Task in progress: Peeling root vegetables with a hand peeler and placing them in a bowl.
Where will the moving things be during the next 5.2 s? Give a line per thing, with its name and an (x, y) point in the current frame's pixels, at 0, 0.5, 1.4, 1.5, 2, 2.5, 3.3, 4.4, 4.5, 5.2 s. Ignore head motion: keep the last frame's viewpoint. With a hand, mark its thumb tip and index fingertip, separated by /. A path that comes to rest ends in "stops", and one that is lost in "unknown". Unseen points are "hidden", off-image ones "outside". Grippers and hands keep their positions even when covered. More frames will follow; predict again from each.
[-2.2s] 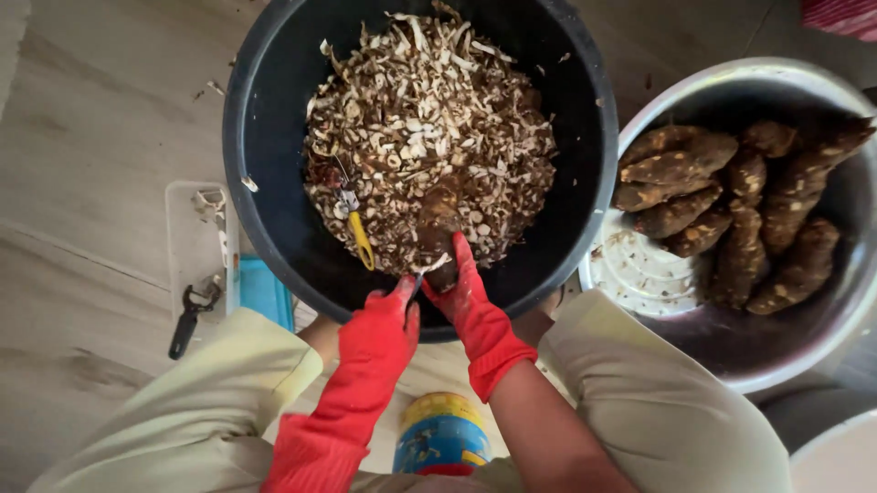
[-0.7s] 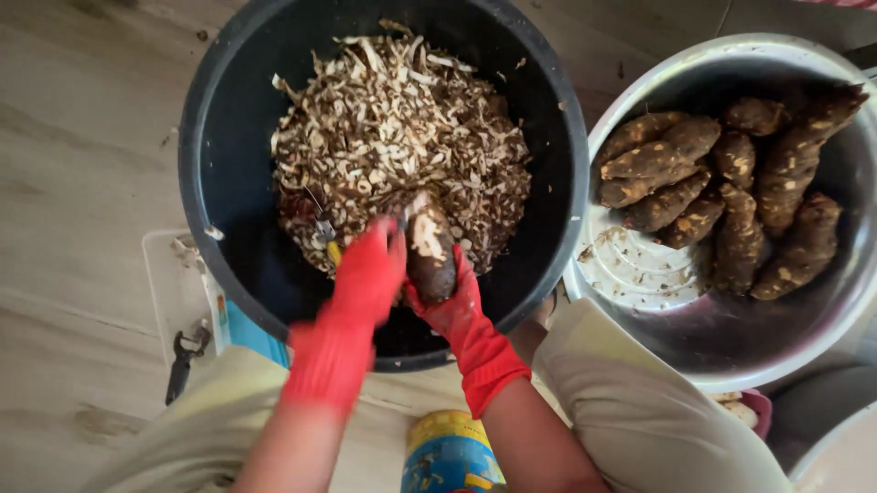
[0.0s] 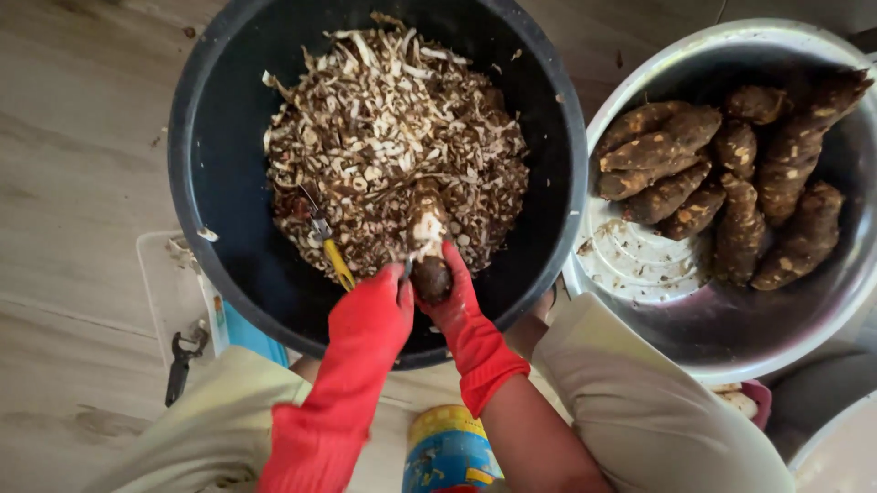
taro root: (429, 241) (433, 248) (437, 241) (438, 242) (441, 241) stops
dark-handled vegetable peeler: (408, 266) (410, 237) (421, 269) (416, 251) (417, 253) (420, 270) (431, 219) (430, 224) (421, 264) (425, 232)
left hand: (410, 283)/(405, 280) (411, 247)/(405, 244) (423, 292)/(415, 283) (423, 267)/(412, 257) (419, 269)/(417, 269) (416, 283)/(415, 281) (432, 224)/(429, 225) (428, 236)/(421, 238) (414, 271)/(407, 265) (426, 246)/(417, 242)
right hand: (451, 241)/(432, 256) (455, 247)/(437, 259) (459, 240)/(436, 247) (458, 239)/(437, 247) (460, 240)/(432, 245) (470, 239)/(441, 247) stops

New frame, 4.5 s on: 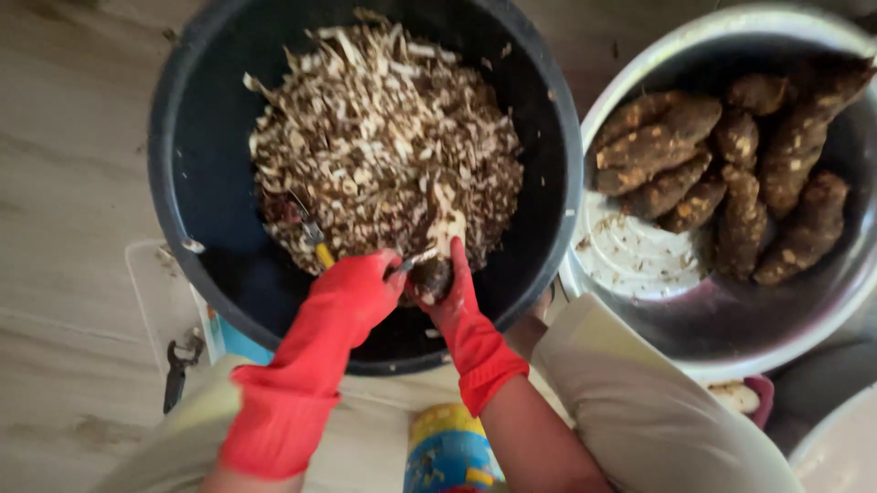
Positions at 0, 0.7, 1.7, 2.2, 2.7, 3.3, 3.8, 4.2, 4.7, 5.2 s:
dark-handled vegetable peeler: (408, 263) (411, 230) (404, 251) (404, 253) (405, 266) (399, 263) (406, 269) (402, 248) (406, 214) (395, 198)
left hand: (400, 271)/(395, 264) (412, 243)/(404, 239) (401, 260)/(398, 261) (405, 259)/(397, 262) (401, 280)/(398, 272) (390, 276)/(389, 270) (400, 284)/(401, 280) (395, 261)/(396, 255) (404, 221)/(399, 220) (397, 208)/(394, 204)
right hand: (455, 231)/(434, 246) (461, 235)/(427, 244) (460, 231)/(430, 241) (463, 235)/(427, 244) (459, 228)/(432, 243) (451, 225)/(425, 245) (451, 228)/(430, 244) (448, 228)/(426, 243) (449, 229)/(422, 245) (449, 231)/(412, 247)

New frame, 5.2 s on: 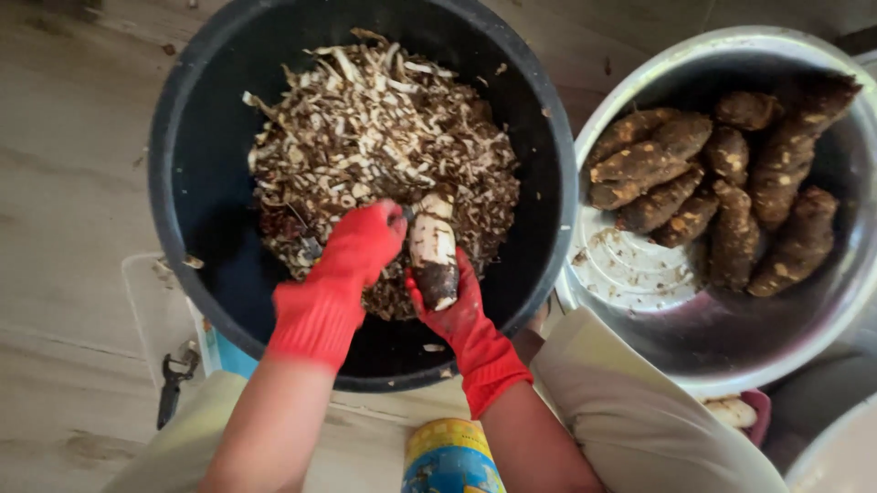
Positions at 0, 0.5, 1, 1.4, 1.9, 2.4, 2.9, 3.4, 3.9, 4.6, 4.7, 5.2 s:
taro root: (433, 246) (437, 248) (442, 244) (434, 242) (407, 214) stops
dark-handled vegetable peeler: (404, 214) (408, 209) (402, 214) (416, 197) (388, 242) (391, 220) (387, 176) (386, 226) (395, 226) (370, 196) (394, 231) (394, 219)
left hand: (406, 224)/(403, 220) (406, 213)/(404, 214) (391, 219)/(390, 226) (411, 202)/(404, 200) (387, 262)/(386, 250) (396, 245)/(390, 229) (395, 201)/(388, 194) (389, 248)/(383, 224) (398, 242)/(393, 227) (372, 218)/(364, 198) (396, 257)/(389, 231) (399, 239)/(390, 217)
right hand: (457, 246)/(420, 261) (459, 247)/(419, 261) (465, 252)/(425, 258) (451, 244)/(429, 252) (387, 252)/(423, 219) (389, 253)/(424, 220) (388, 250)/(422, 219) (407, 234)/(402, 242) (399, 238)/(427, 236) (378, 252)/(425, 216) (387, 251)/(438, 216) (432, 219)/(440, 236)

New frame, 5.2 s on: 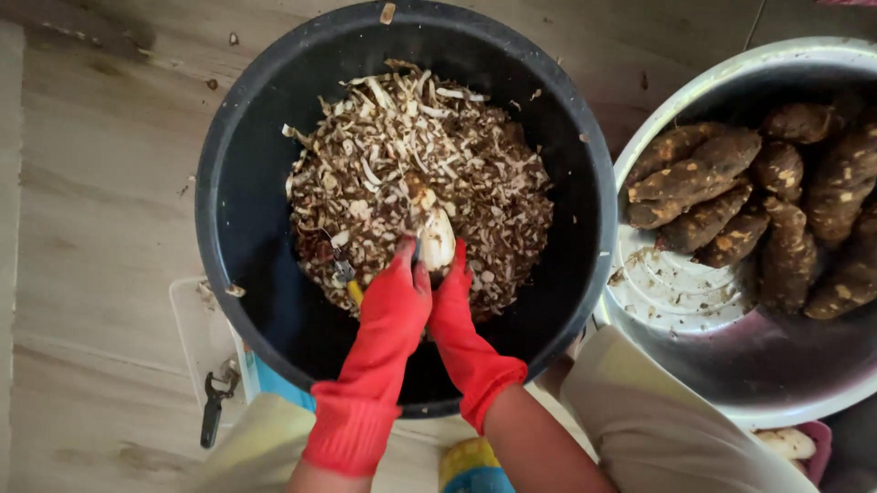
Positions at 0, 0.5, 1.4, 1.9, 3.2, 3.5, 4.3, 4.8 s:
taro root: (433, 230) (426, 229) (415, 237) (409, 237) (398, 240) (402, 237) (408, 238) (407, 242)
dark-handled vegetable peeler: (417, 244) (398, 216) (394, 244) (384, 207) (375, 228) (385, 242) (397, 219) (384, 206)
left hand: (421, 263)/(413, 241) (417, 227)/(406, 208) (400, 264)/(396, 244) (384, 213)/(379, 199) (377, 253)/(373, 225) (396, 267)/(388, 241) (396, 230)/(390, 230) (391, 228)/(384, 204)
right hand: (454, 240)/(463, 255) (410, 281)/(458, 247) (404, 275)/(437, 251) (396, 281)/(436, 241) (398, 290)/(424, 232) (403, 285)/(425, 232) (421, 286)/(437, 242) (398, 291)/(433, 244)

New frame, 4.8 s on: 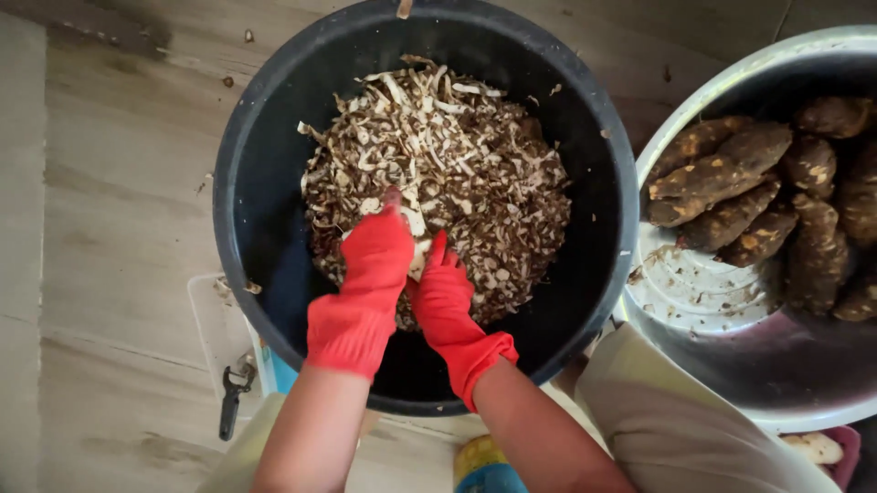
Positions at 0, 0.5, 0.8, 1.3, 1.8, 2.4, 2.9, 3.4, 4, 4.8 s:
taro root: (417, 233) (421, 229) (443, 209) (420, 237) (422, 235) (425, 237) (417, 236) (424, 229) (428, 226) (423, 221)
dark-handled vegetable peeler: (393, 196) (385, 192) (371, 193) (387, 240) (390, 206) (402, 237) (401, 201) (415, 258) (410, 239) (405, 215)
left hand: (400, 219)/(394, 194) (377, 207)/(374, 195) (372, 224)/(364, 205) (388, 256)/(382, 237) (391, 215)/(388, 204) (408, 264)/(405, 245) (393, 232)/(390, 218) (417, 283)/(414, 260) (413, 254)/(409, 235) (416, 246)/(407, 223)
right hand: (407, 282)/(443, 235) (411, 292)/(432, 234) (414, 247)/(435, 183) (410, 293)/(433, 257) (402, 285)/(431, 259) (410, 290)/(435, 265) (410, 289)/(433, 264) (422, 274)/(454, 252) (421, 278)/(450, 259) (410, 262)/(439, 253)

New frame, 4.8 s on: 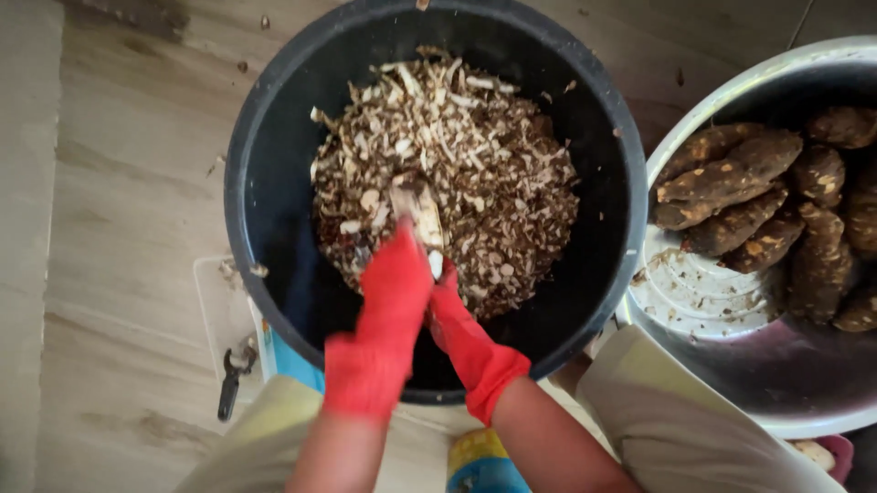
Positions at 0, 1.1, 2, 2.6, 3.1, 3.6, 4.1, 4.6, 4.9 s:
taro root: (425, 225) (435, 237) (437, 241) (436, 252) (436, 245) (433, 247) (433, 228) (424, 254) (436, 250)
dark-handled vegetable peeler: (407, 216) (399, 205) (393, 204) (408, 245) (413, 237) (397, 212) (420, 251) (383, 229) (406, 248)
left hand: (416, 247)/(409, 224) (397, 220)/(393, 209) (388, 219)/(386, 213) (411, 250)/(404, 237) (415, 244)/(409, 243) (408, 234)/(399, 232) (421, 266)/(415, 243) (385, 241)/(375, 229) (406, 261)/(401, 245)
right hand: (411, 264)/(439, 257) (409, 277)/(451, 261) (433, 275)/(449, 270) (423, 288)/(463, 261) (425, 283)/(463, 257) (432, 286)/(468, 257) (414, 269)/(453, 221) (445, 284)/(470, 245) (434, 294)/(465, 247)

